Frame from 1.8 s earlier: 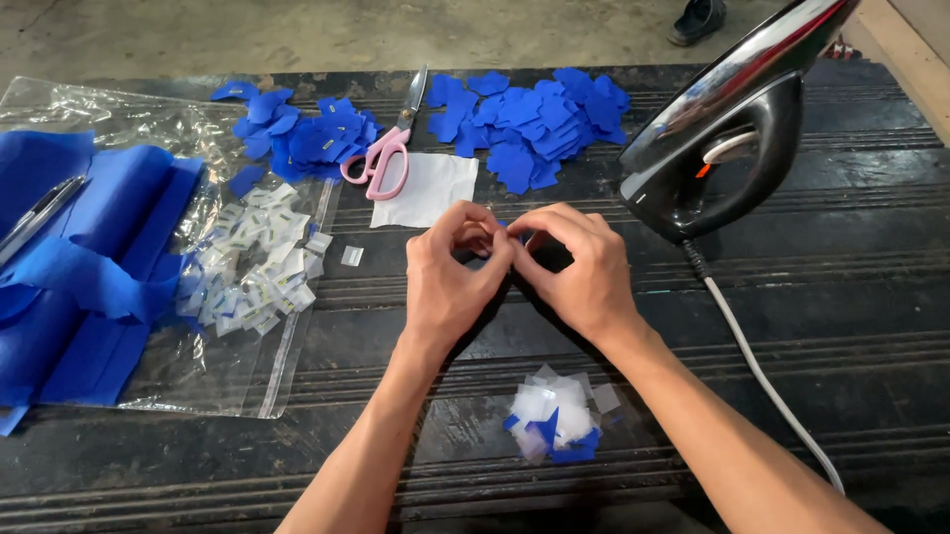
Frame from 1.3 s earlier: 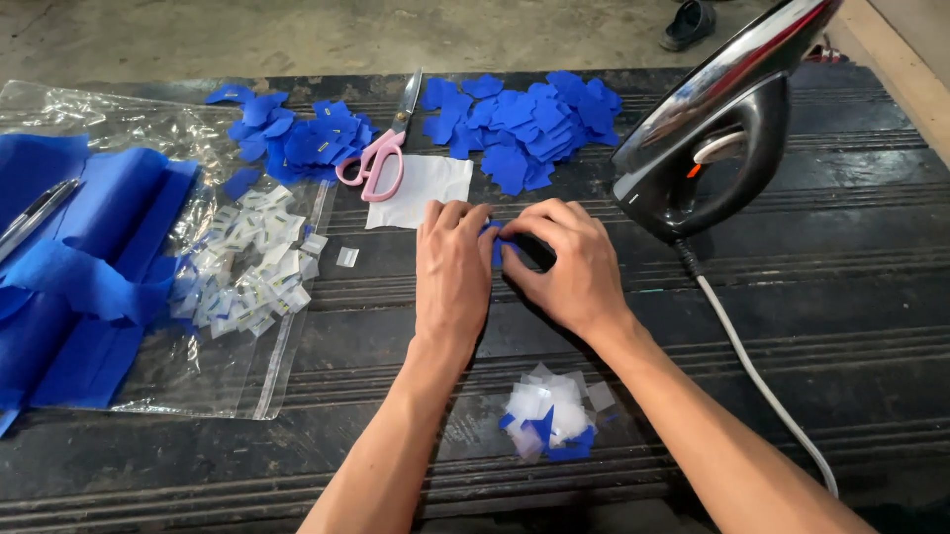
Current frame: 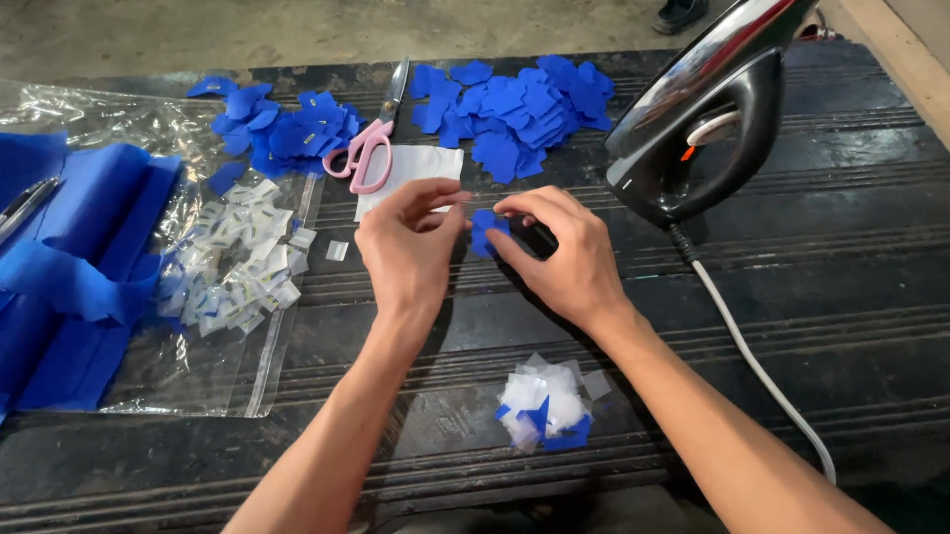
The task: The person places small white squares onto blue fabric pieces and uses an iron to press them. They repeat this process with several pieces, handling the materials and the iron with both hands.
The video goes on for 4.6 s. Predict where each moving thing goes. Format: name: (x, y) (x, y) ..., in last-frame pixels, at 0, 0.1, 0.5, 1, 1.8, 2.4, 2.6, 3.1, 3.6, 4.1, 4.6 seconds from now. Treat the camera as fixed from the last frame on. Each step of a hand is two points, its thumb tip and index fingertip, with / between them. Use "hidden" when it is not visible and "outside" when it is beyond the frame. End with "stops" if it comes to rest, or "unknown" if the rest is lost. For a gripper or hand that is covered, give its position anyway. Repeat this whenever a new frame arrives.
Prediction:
small translucent white label square: hidden hidden (493, 214) (495, 213) (498, 214) (500, 214) (503, 212) (486, 226) stops
left hand: (461, 213)/(463, 185) (466, 221)/(466, 195) (487, 225)/(487, 210) (489, 215)/(493, 201) (493, 222)/(492, 208) (477, 232)/(484, 213) (467, 230)/(471, 213) (478, 250)/(479, 221) stops

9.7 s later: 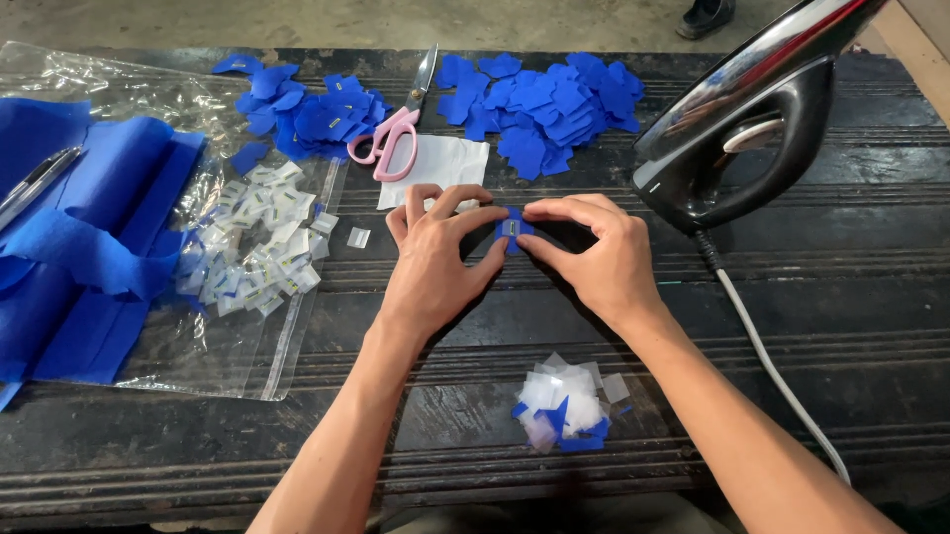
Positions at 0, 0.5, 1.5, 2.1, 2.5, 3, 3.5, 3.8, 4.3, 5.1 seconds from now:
black and chrome clothes iron: (750, 120) (750, 120) (750, 120) (750, 107) (641, 128) (662, 221) (641, 236) (640, 234) (644, 228) (732, 77)
left hand: (500, 247)/(507, 219) (501, 246)/(506, 216) (484, 229)/(488, 190) (470, 217)/(479, 197) (479, 226)/(492, 210) (523, 253)/(499, 211) (506, 240)/(503, 212) stops
right hand: (519, 241)/(526, 211) (519, 239)/(527, 209) (682, 203)/(691, 187) (781, 131)/(787, 143) (687, 87)/(698, 93) (626, 186)/(668, 157) (609, 218)/(634, 183) (612, 219)/(634, 182) (610, 209)/(633, 172) (787, 26)/(805, 59)

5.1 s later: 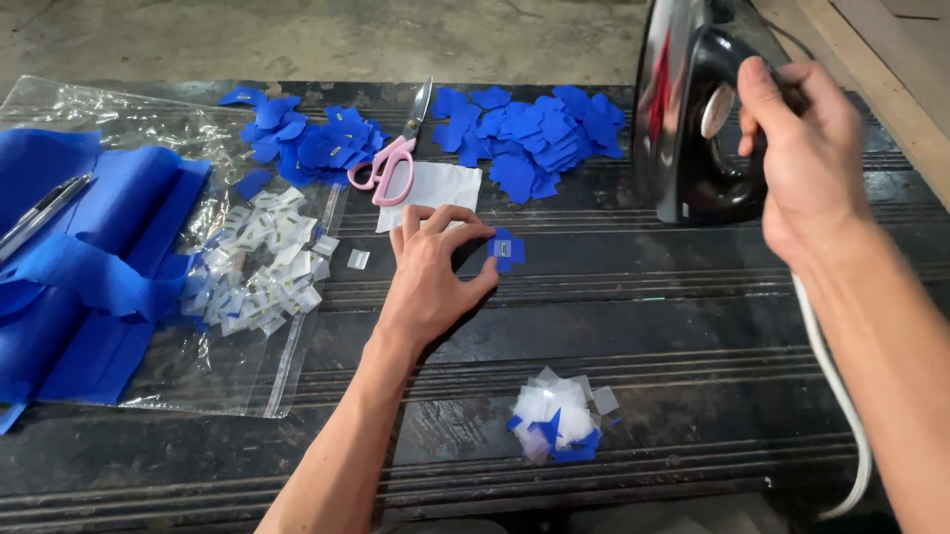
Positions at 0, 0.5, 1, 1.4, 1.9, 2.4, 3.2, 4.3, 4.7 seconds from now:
black and chrome clothes iron: (701, 111) (722, 136) (740, 147) (741, 145) (741, 144) (703, 139) (625, 255) (617, 253) (616, 257)
white pressing cloth: (432, 194) (432, 194) (432, 194) (440, 201) (498, 242) stops
left hand: (498, 260)/(494, 238) (497, 256)/(494, 240) (493, 250)/(493, 235) (461, 234)/(456, 219) (544, 281)/(520, 264) (520, 273)/(474, 231) (519, 281)/(472, 229) (524, 287)/(472, 230) (523, 288)/(473, 228)
right hand: (745, 68)/(763, 97) (778, 120)/(771, 140) (796, 133)/(782, 160) (795, 136)/(776, 169) (797, 134)/(771, 181) (733, 101)/(751, 151) (597, 237)/(636, 224) (581, 241)/(622, 224) (578, 243)/(621, 227)

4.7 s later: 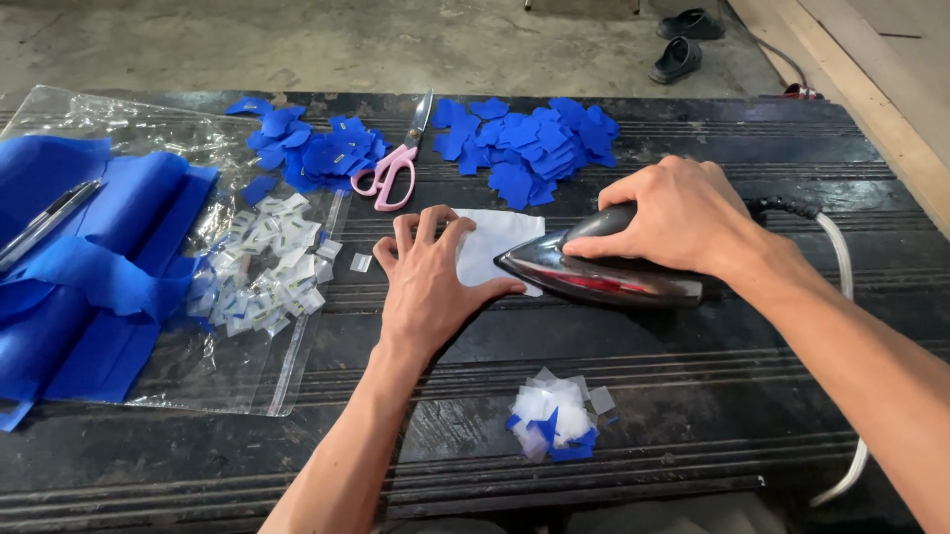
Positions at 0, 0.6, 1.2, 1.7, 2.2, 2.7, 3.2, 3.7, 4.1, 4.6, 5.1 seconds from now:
black and chrome clothes iron: (612, 261) (657, 211) (729, 159) (746, 158) stops
left hand: (521, 291)/(473, 233) (526, 286)/(473, 234) (526, 288)/(474, 234) (523, 281)/(480, 235) (518, 272)/(495, 244) (515, 283)/(493, 242) (487, 295)/(495, 245) (492, 291)/(496, 239) (511, 284)/(495, 244) (509, 272)/(495, 250) (516, 287)/(492, 255)
right hand: (575, 247)/(615, 232) (620, 168)/(656, 181) (792, 128)/(782, 142) (805, 143)/(779, 169) (742, 210)/(774, 231) (568, 235)/(563, 215) (558, 251)/(552, 247) (551, 256)/(546, 254) (537, 261)/(536, 257) (549, 242)/(533, 235) (546, 248)/(529, 239)

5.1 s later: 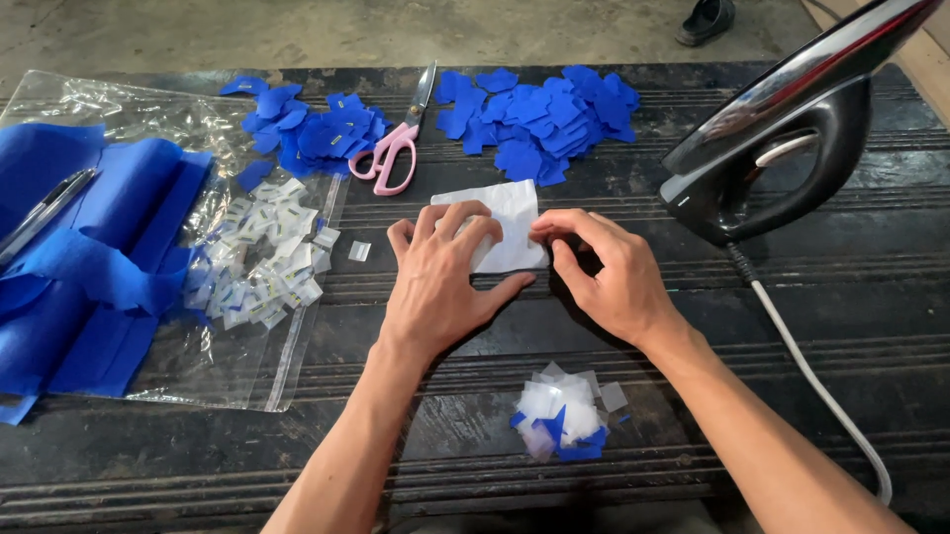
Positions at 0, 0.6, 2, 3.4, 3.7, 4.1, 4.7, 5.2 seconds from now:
small translucent white label square: hidden hidden (509, 242) (509, 242) (509, 242) (511, 244) (510, 245) (544, 244)
white pressing cloth: (499, 227) (498, 223) (451, 184) (433, 180) stops
left hand: (522, 277)/(495, 244) (506, 253)/(501, 254) (496, 223)/(468, 206) (513, 269)/(505, 234) stops
right hand: (553, 236)/(535, 227) (561, 236)/(551, 238) (543, 255)/(527, 248) (528, 237)/(520, 223) (518, 248)/(517, 231) (518, 249)/(516, 231) (518, 247)/(516, 231) (552, 241)/(555, 240)

